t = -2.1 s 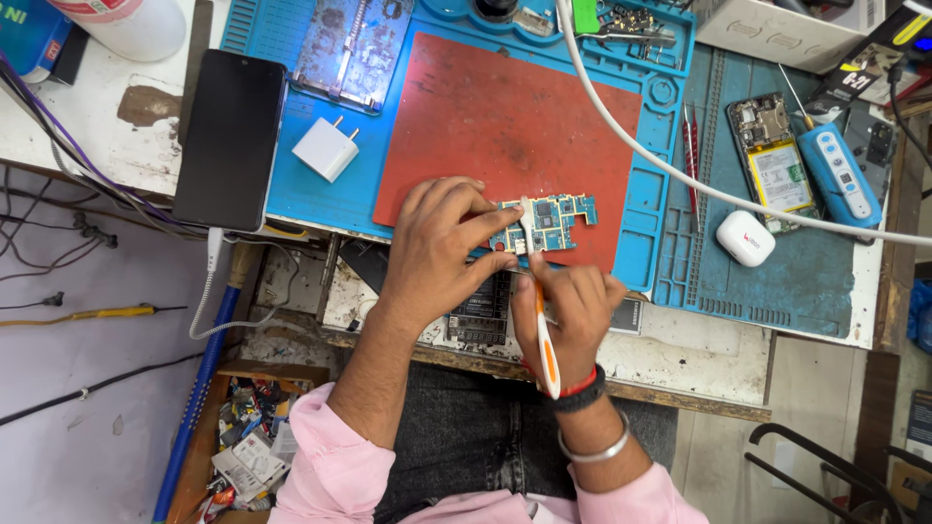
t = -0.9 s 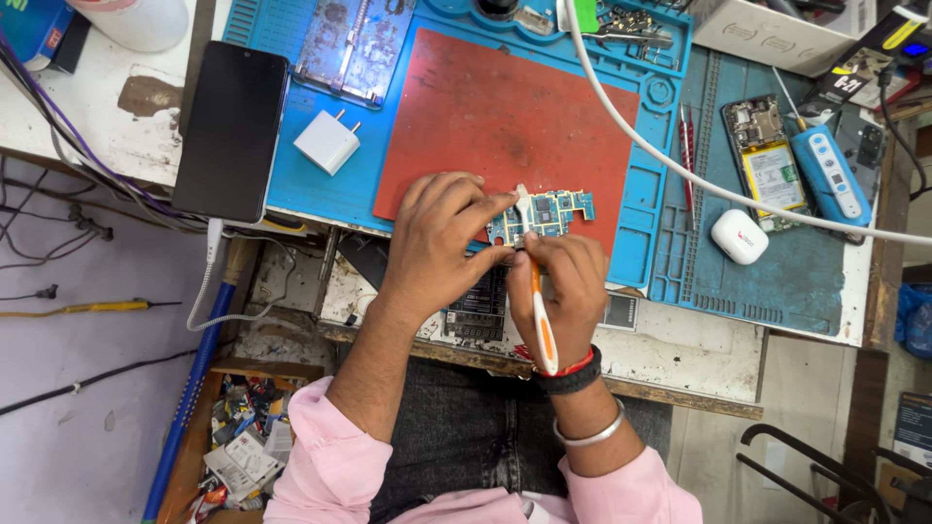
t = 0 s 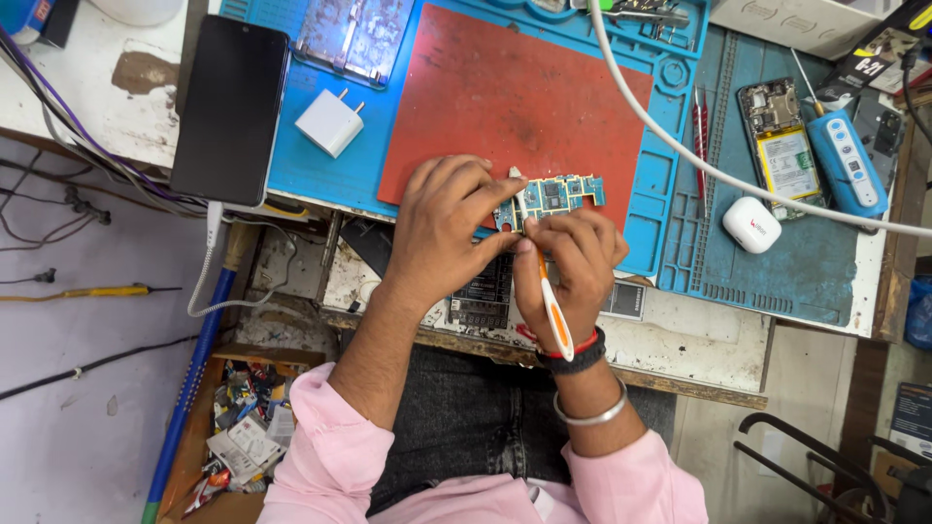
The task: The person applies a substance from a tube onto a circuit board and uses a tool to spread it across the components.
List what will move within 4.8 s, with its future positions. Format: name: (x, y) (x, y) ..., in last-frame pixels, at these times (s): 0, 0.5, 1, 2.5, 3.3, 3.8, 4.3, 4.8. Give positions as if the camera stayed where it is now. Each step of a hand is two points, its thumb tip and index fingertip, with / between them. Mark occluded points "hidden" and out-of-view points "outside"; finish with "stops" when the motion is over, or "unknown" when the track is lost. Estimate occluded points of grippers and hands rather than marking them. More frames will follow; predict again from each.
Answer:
white and orange toothbrush: (546, 277) (548, 286) (540, 293) (548, 288) (550, 284) (568, 284) (558, 278) (564, 285)
right hand: (523, 247)/(528, 231) (527, 256)/(534, 238) (524, 264)/(532, 246) (532, 256)/(534, 243) (534, 254)/(534, 239) (544, 254)/(545, 240) (536, 253)/(538, 239) (544, 259)/(546, 246)

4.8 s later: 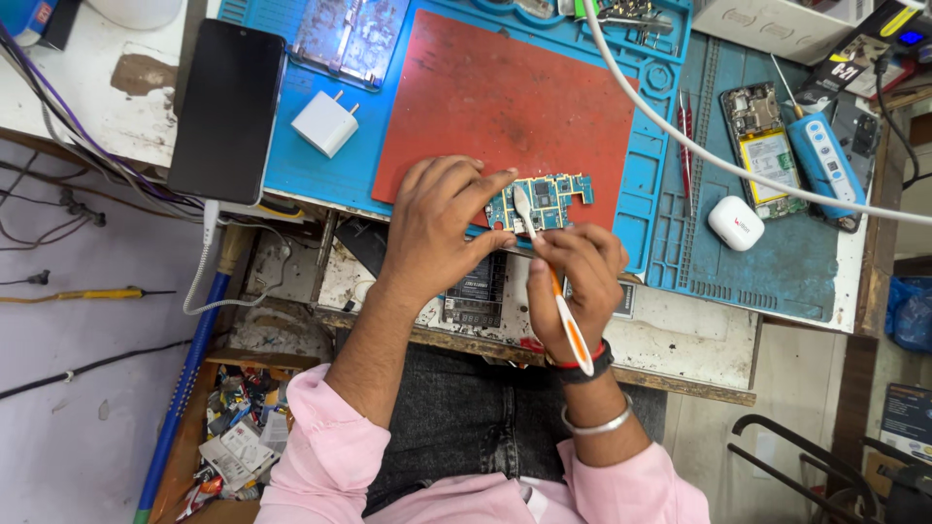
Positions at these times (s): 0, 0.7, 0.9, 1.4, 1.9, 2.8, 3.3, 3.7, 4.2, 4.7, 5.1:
white and orange toothbrush: (555, 284) (549, 276) (563, 295) (560, 283) (544, 284) (532, 292) (531, 294) (533, 296) stops
right hand: (535, 259)/(538, 246) (527, 250)/(528, 238) (538, 262)/(539, 249) (537, 258)/(540, 246) (526, 254)/(528, 244) (517, 271)/(501, 225) (521, 273)/(505, 229) stops

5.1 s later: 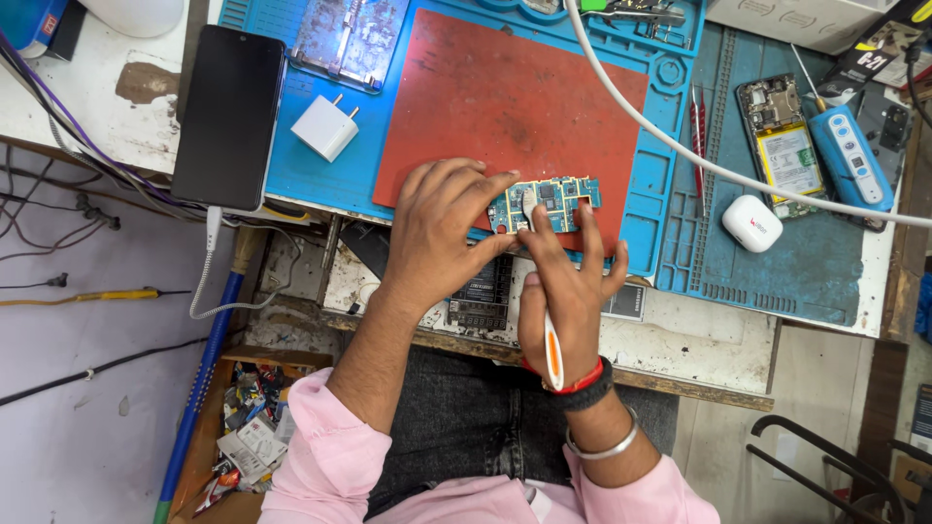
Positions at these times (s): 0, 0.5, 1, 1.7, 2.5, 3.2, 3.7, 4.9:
white and orange toothbrush: (545, 300) (541, 302) (537, 301) (537, 284) (547, 301) (544, 277) (548, 277) (546, 292)
right hand: (533, 275)/(518, 229) (530, 278)/(517, 229) (525, 276)/(514, 228) (525, 264)/(507, 216) (531, 278)/(513, 232) (530, 258)/(512, 215) (533, 255)/(514, 218) (532, 271)/(524, 241)

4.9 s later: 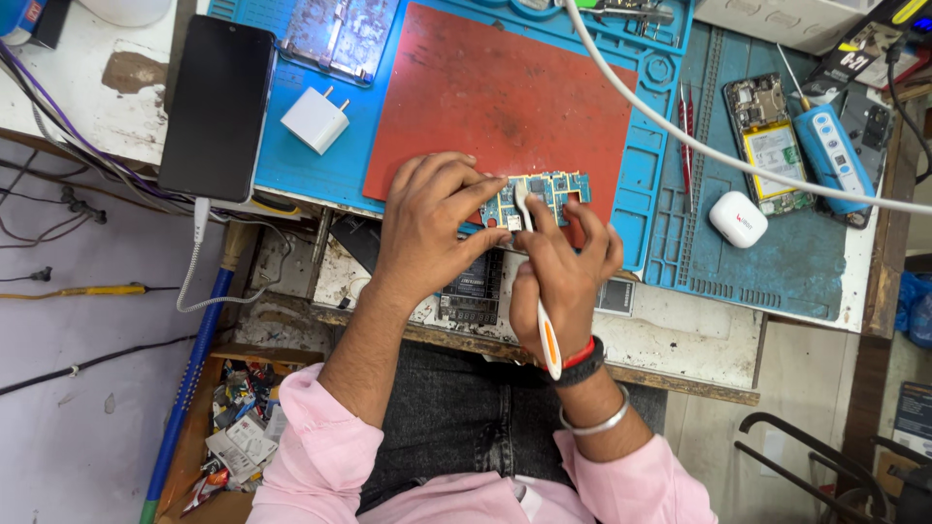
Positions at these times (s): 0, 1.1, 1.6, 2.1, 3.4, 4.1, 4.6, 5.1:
white and orange toothbrush: (539, 290) (542, 276) (544, 284) (550, 284) (541, 285) (540, 273) (533, 265) (534, 267)
right hand: (525, 268)/(517, 238) (528, 255)/(519, 195) (533, 262)/(520, 207) (536, 261)/(530, 199) (528, 262)/(514, 228) (528, 250)/(509, 242) (518, 240)/(510, 212) (521, 245)/(529, 174)

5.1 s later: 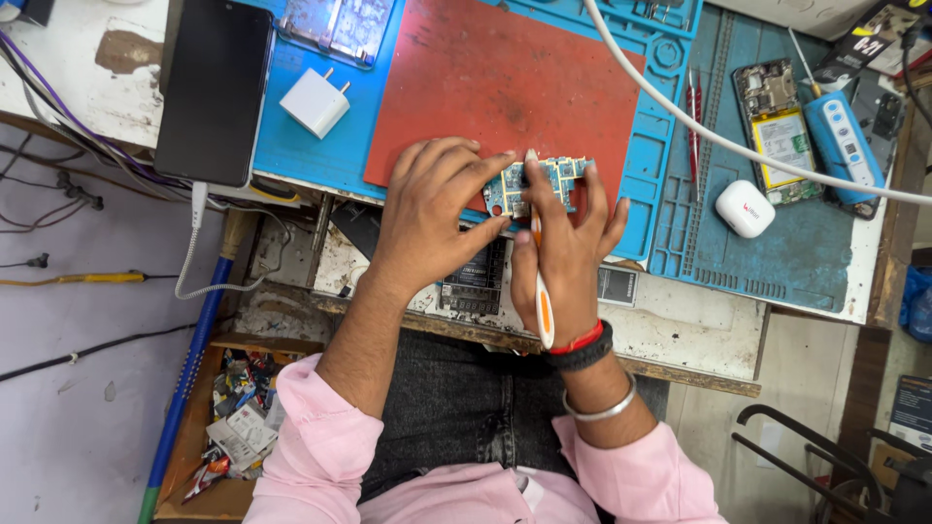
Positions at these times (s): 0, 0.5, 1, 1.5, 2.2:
white and orange toothbrush: (537, 259) (522, 269) (522, 289) (523, 290) (526, 250)
left hand: (505, 221)/(508, 154) (504, 221)/(507, 151) (505, 221)/(506, 127) stops
right hand: (524, 237)/(533, 165) (507, 240)/(520, 168) (508, 260)/(508, 192) (507, 264)/(509, 202) (512, 234)/(514, 171)

